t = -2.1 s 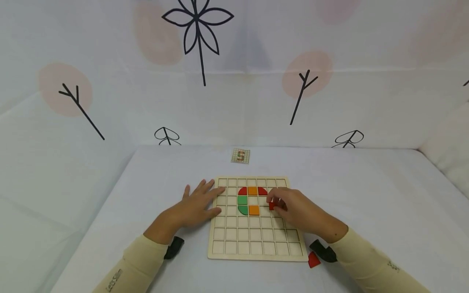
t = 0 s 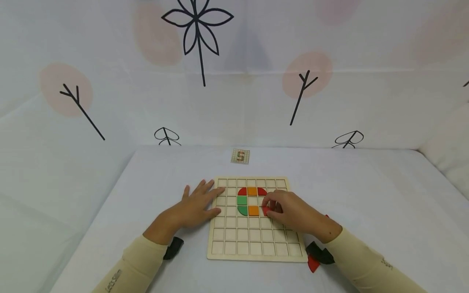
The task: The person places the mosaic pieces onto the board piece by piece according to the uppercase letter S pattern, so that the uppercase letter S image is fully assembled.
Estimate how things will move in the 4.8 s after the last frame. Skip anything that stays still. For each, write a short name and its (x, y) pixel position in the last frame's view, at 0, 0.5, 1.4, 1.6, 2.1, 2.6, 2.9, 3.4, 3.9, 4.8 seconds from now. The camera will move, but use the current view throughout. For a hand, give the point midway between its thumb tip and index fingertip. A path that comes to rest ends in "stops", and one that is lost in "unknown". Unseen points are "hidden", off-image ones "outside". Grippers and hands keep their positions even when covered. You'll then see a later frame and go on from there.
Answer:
green square tile: hidden hidden hidden hidden hidden (309, 219) (309, 219) (309, 215) (307, 216) (296, 212)
right hand: (271, 213) (270, 214) (269, 213) (269, 213) (272, 207) (296, 199) (304, 212) (309, 217) (307, 219) (297, 216)

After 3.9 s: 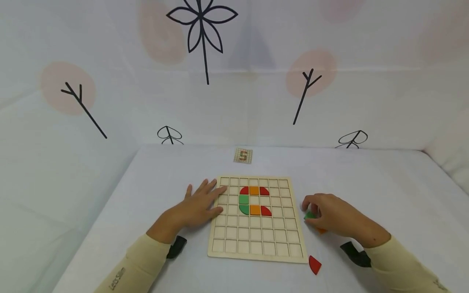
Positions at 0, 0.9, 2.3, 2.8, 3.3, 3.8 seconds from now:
green square tile: (311, 216) (300, 212) (267, 206) (266, 210) (267, 215) (268, 218)
right hand: (311, 219) (300, 215) (269, 209) (270, 214) (269, 219) (269, 222)

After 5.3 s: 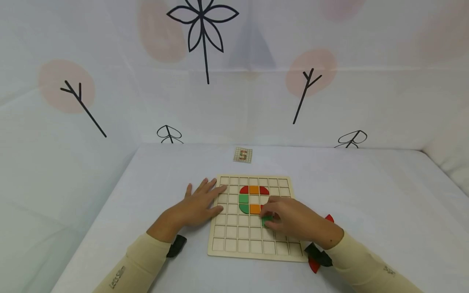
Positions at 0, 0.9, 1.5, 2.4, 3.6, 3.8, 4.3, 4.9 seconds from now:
red quarter-circle tile: (314, 265) (314, 265) (314, 265) (314, 265) (315, 264) (315, 264) (316, 256) (306, 243)
right hand: (270, 223) (309, 213) (321, 228) (323, 235) (318, 267) (320, 266) (317, 264) (309, 253)

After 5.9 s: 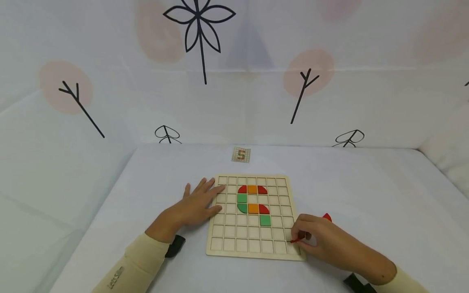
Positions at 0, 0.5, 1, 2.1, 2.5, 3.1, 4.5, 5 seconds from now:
red quarter-circle tile: (297, 238) (295, 239) (274, 228) (269, 233) (269, 234) (266, 231) stops
right hand: (302, 247) (298, 248) (278, 236) (274, 240) (274, 240) (272, 235) stops

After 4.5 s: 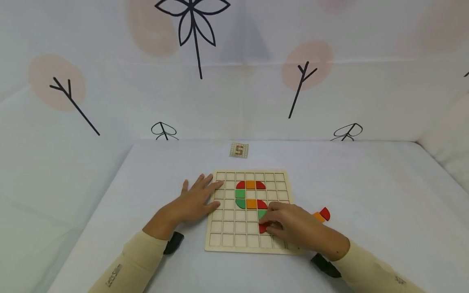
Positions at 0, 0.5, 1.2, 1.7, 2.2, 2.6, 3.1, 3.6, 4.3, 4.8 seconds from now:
right hand: (269, 231) (270, 230) (272, 228) (270, 228) (271, 228) (271, 228) (271, 228) (294, 213) (322, 224) (317, 222)

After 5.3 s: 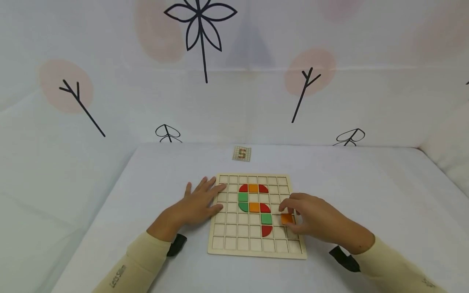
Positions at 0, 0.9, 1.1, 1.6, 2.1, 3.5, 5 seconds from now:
orange square tile: (287, 219) (256, 231) stops
right hand: (290, 223) (260, 234) (259, 235) (264, 231) (300, 224) (334, 224) (333, 224)

